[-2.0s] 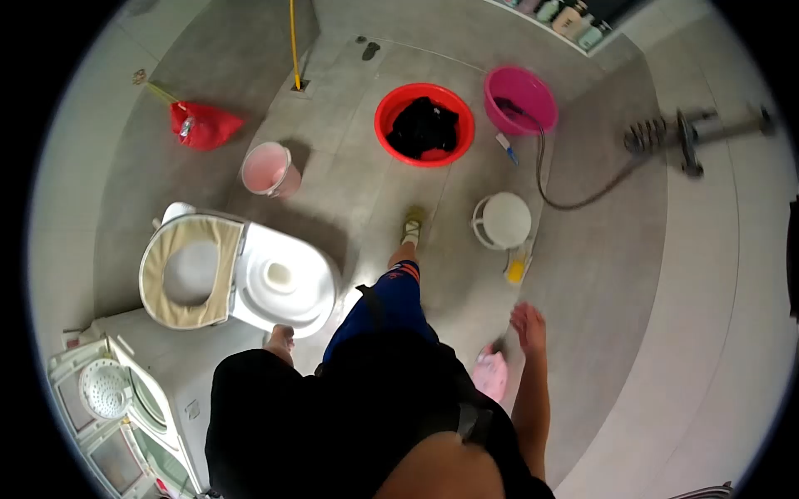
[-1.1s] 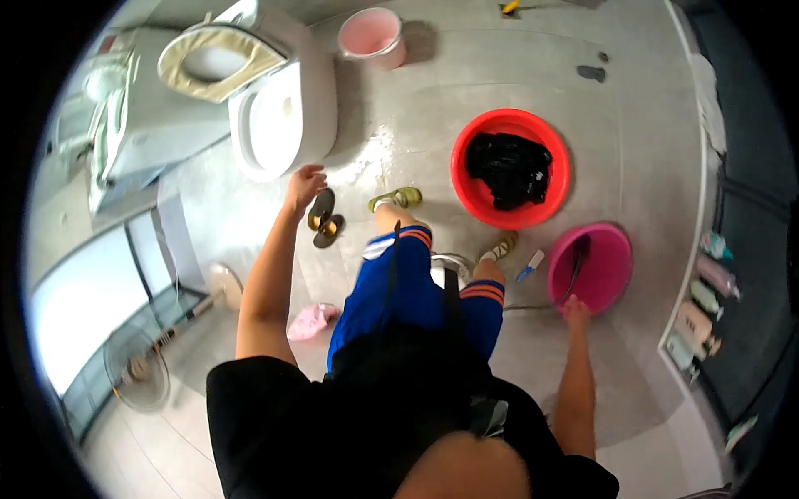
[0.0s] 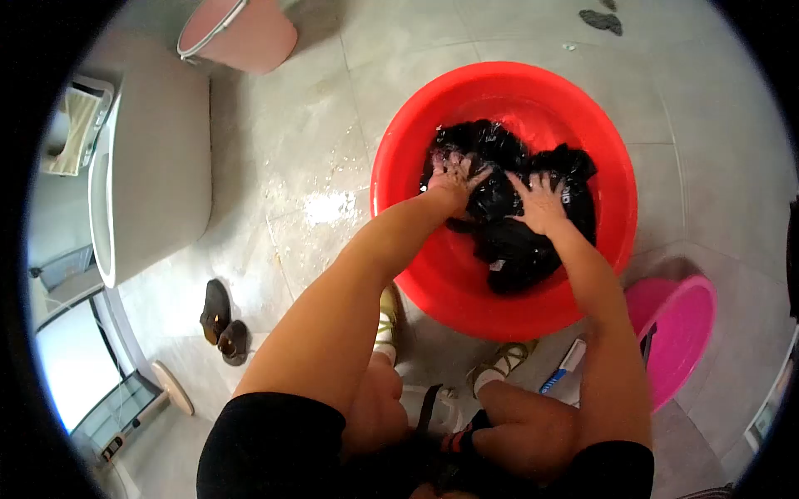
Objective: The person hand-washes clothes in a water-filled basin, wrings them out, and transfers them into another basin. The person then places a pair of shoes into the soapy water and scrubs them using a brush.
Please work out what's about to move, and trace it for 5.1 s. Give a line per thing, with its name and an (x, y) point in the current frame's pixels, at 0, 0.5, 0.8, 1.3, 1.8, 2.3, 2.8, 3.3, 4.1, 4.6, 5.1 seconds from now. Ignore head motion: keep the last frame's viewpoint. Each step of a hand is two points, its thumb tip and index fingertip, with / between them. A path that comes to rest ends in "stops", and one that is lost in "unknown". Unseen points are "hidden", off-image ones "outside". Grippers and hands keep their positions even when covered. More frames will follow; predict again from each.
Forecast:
black shorts with drawstring: (484, 165) (496, 172) (566, 194) (512, 176) (564, 239) (577, 426) (555, 435) (512, 422) (542, 216) (517, 245) (589, 170)
black garment with white tag: (531, 247) (527, 250) (527, 262) (527, 262) (527, 262) (527, 262) (527, 262) (527, 262) (531, 265) (540, 271) (540, 271)
left hand: (471, 219)/(487, 168) (484, 199)/(488, 146) (463, 185)/(478, 148) (511, 139)/(506, 133) (512, 137)/(501, 118) (455, 209)/(468, 165) (444, 209)/(456, 165) (453, 216)/(452, 161) (470, 183)/(492, 153) (465, 160)/(442, 136) (478, 150)/(506, 161)
right hand: (511, 217)/(510, 175) (523, 202)/(532, 158) (522, 194)/(537, 160) (568, 215)/(579, 188) (606, 294)/(632, 257) unknown

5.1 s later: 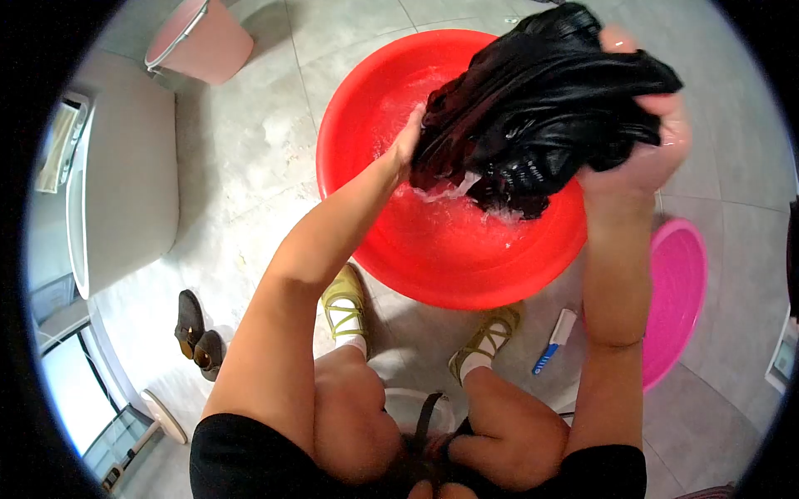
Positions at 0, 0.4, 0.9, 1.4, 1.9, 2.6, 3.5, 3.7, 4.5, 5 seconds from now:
black shorts with drawstring: (537, 106) (501, 128) (453, 121) (434, 139) (455, 110) (496, 115) (461, 130) (463, 138) (466, 132) (465, 125)
left hand: (422, 105)/(454, 117) (429, 67)/(450, 85) (440, 142)/(441, 100) (420, 118)/(407, 104) (487, 73)/(484, 47) (458, 58)/(455, 36) (409, 52)/(439, 59) (382, 23)/(466, 32) (449, 79)/(438, 76) (457, 137)/(463, 115)
right hand: (654, 95)/(622, 47) (602, 99)/(570, 102) (457, 150)/(458, 114) (458, 135)/(469, 135) (487, 115)/(487, 92) (571, 120)/(595, 128) (488, 156)/(498, 126) (488, 157)/(493, 134) (532, 150)/(529, 120) (479, 156)/(486, 126)

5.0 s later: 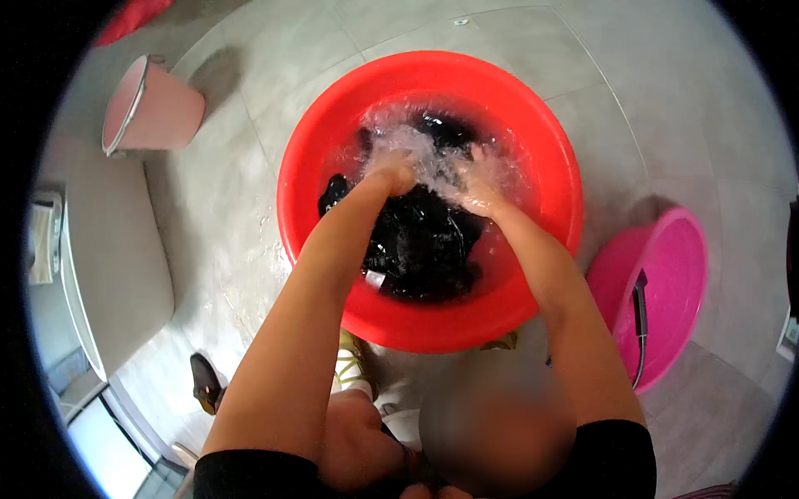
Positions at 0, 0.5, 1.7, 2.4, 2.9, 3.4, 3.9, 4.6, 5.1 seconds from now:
black shorts with drawstring: (427, 156) (427, 179) (428, 157) (426, 168) (448, 144) (412, 179) (411, 188) (420, 155) (414, 161)
left hand: (420, 171)/(423, 143) (392, 179)/(387, 152) (421, 184)/(418, 138) (397, 168)/(384, 148) (375, 85)/(381, 115) (404, 203)/(400, 166) (360, 178)/(372, 149) (358, 157)/(374, 111) (401, 188)/(412, 160)
right hand: (446, 189)/(450, 153) (455, 169)/(462, 158) (436, 182)/(442, 137) (462, 159)/(477, 151) (534, 158)/(553, 140) (443, 204)/(427, 163) (460, 201)/(462, 176) (488, 185)/(461, 144) (436, 197)/(434, 149)

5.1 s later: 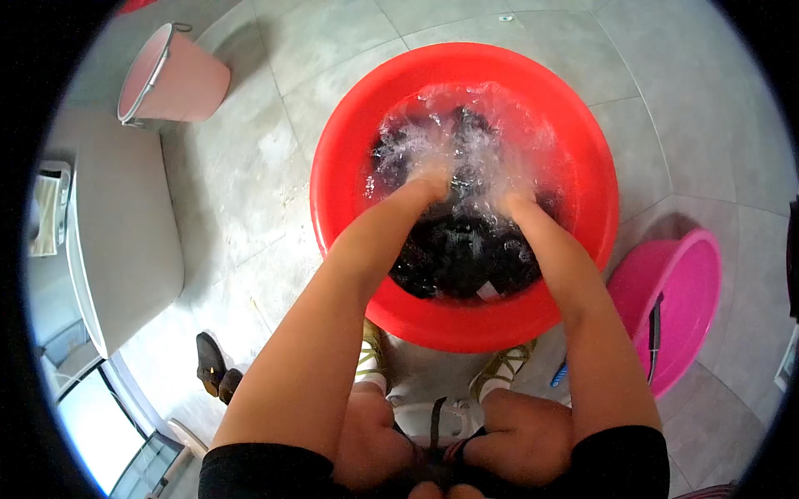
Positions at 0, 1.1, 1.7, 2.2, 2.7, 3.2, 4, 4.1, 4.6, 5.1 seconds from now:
black shorts with drawstring: (459, 156) (484, 153) (459, 167) (629, 209) (464, 167) (466, 170) (446, 153) (452, 158) (501, 152) (476, 168)
left hand: (442, 181)/(456, 154) (444, 153)/(471, 106) (442, 175)/(465, 139) (535, 178)/outside (436, 193)/(459, 146) (427, 174)/(451, 144) (449, 182)/(466, 142) (448, 180)/(466, 144) (476, 143)/(486, 89) (457, 99)/(443, 56)
right hand: (479, 195)/(482, 146) (517, 196)/(527, 148) (483, 188)/(487, 157) (725, 199)/(707, 155) (474, 200)/(477, 165) (483, 176)/(491, 157) (485, 185)/(483, 149) (483, 181)/(480, 148) (538, 121)/(526, 102) (489, 122)/(492, 86)

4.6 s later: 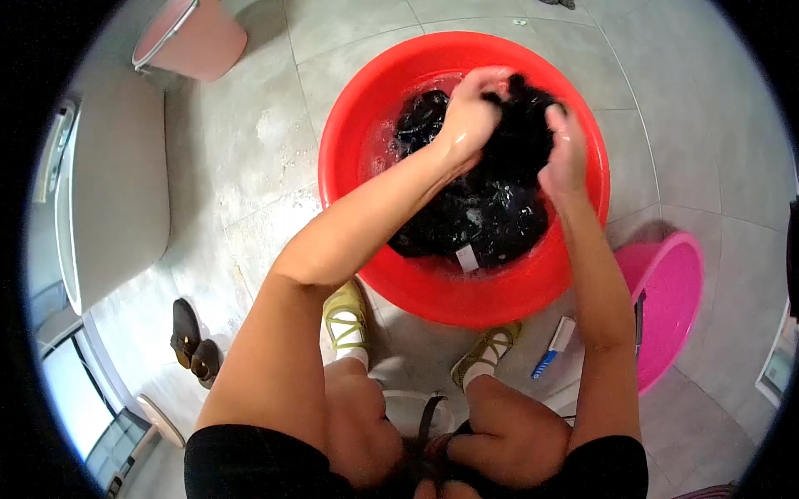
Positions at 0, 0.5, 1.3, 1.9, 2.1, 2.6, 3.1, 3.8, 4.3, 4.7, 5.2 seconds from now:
black shorts with drawstring: (514, 131) (493, 139) (557, 107) (541, 122) (478, 150) (465, 151) (463, 152) (508, 136) (509, 123) (530, 102) (513, 107)
left hand: (495, 118)/(510, 75) (486, 76)/(480, 39) (427, 113)/(420, 117) (419, 71)/(465, 91) (448, 70)/(449, 76) (439, 127)/(425, 102) (435, 65)/(423, 64) outside (459, 101)/(475, 123) (443, 66)/(479, 70) (549, 219)/(565, 211)
right hand: (550, 108)/(541, 92) (508, 102)/(517, 72) (691, 63)/(658, 32) (641, 70)/(658, 62) (518, 122)/(543, 94) (509, 138)/(517, 132) (533, 142)/(543, 119) (502, 94)/(537, 55) (528, 101)/(553, 66) (608, 89)/(596, 61) (531, 72)/(512, 85)

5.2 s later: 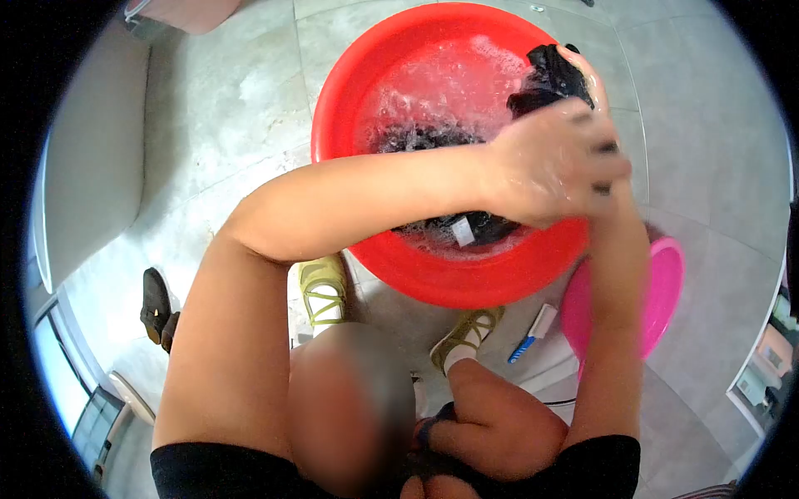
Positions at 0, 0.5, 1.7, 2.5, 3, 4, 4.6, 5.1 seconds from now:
black shorts with drawstring: (552, 90) (505, 146) (413, 117) (508, 167) (485, 169) (652, 277) (662, 286) (662, 286)
black garment with white tag: (452, 225) (452, 225) (452, 225) (452, 225) (452, 225) (443, 193) (421, 186) (424, 192)
left hand: (572, 209)/(592, 204) (517, 239)/(524, 225) (427, 66)/(456, 52) (523, 276)/(537, 270) (516, 280)/(520, 275) (449, 148)/(460, 131) (400, 147)/(438, 124) (414, 139)/(423, 109)
right hand: (572, 59)/(549, 67) (475, 112)/(481, 95) (560, 268)/(608, 248) (506, 125)/(519, 126) (492, 135)/(497, 125) (674, 302)/(666, 289) (690, 243)/(704, 238) (451, 184)/(445, 135)

